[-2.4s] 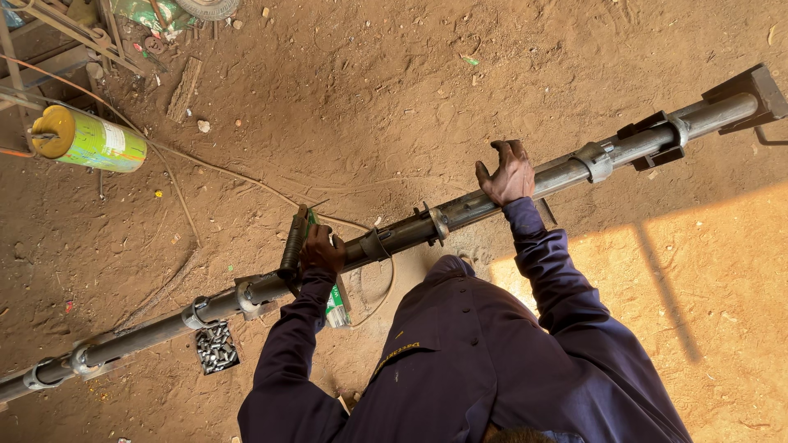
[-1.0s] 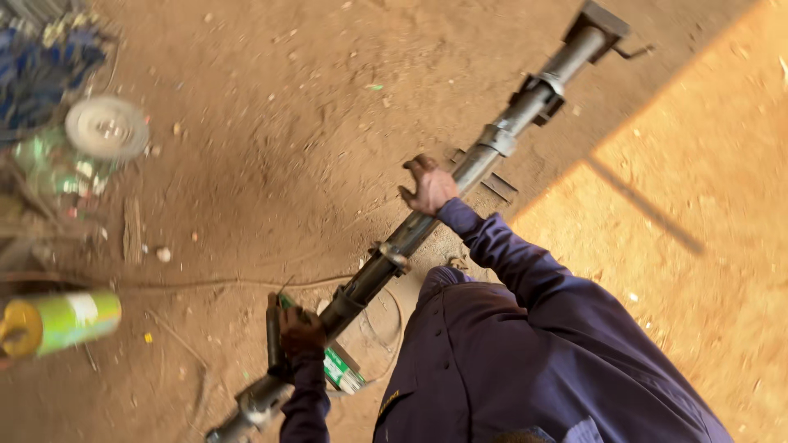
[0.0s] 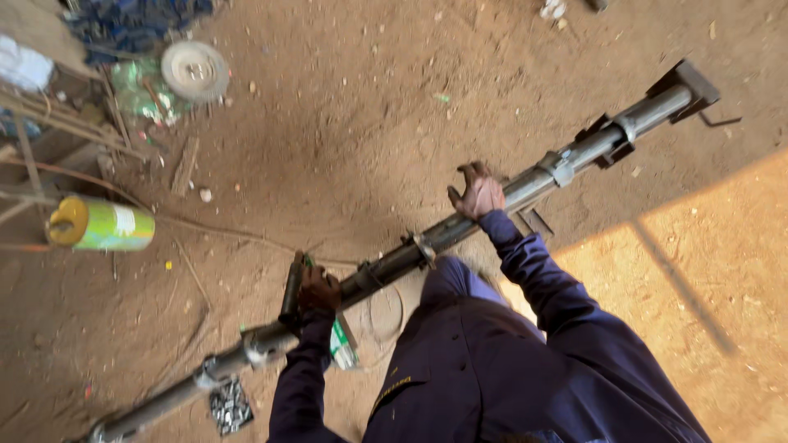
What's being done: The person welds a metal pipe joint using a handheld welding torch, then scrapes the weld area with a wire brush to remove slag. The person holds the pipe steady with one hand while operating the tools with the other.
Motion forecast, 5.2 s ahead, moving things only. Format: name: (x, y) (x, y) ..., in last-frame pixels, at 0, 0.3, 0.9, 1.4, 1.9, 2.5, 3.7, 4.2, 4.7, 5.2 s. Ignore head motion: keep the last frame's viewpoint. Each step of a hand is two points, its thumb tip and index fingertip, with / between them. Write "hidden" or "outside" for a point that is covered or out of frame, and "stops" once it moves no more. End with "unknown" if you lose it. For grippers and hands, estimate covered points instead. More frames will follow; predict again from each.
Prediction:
right hand: (450, 189)/(460, 169) (451, 190)/(463, 169) (451, 189)/(462, 169) (455, 186)/(467, 166) (461, 182)/(470, 163) stops

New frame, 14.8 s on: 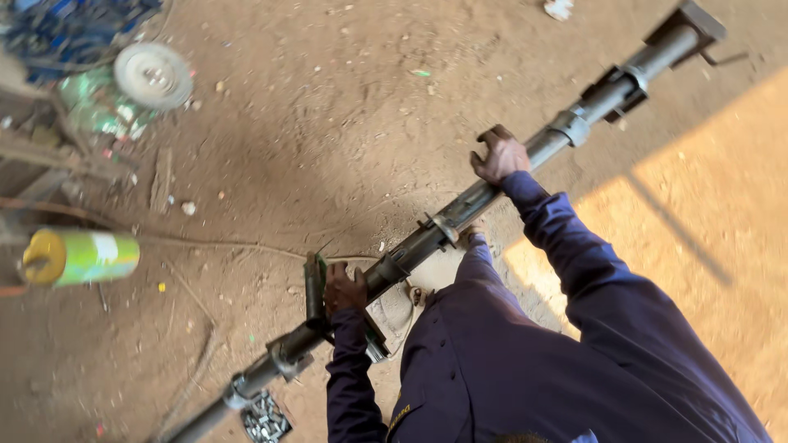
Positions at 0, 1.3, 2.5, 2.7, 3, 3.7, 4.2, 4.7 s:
left hand: (358, 269)/(346, 265) (339, 273)/(330, 272) (349, 266)/(337, 262) (354, 261)/(342, 258) stops
right hand: (473, 154)/(481, 140) (460, 168)/(466, 160) (467, 157)/(472, 144) (473, 150)/(479, 135) stops

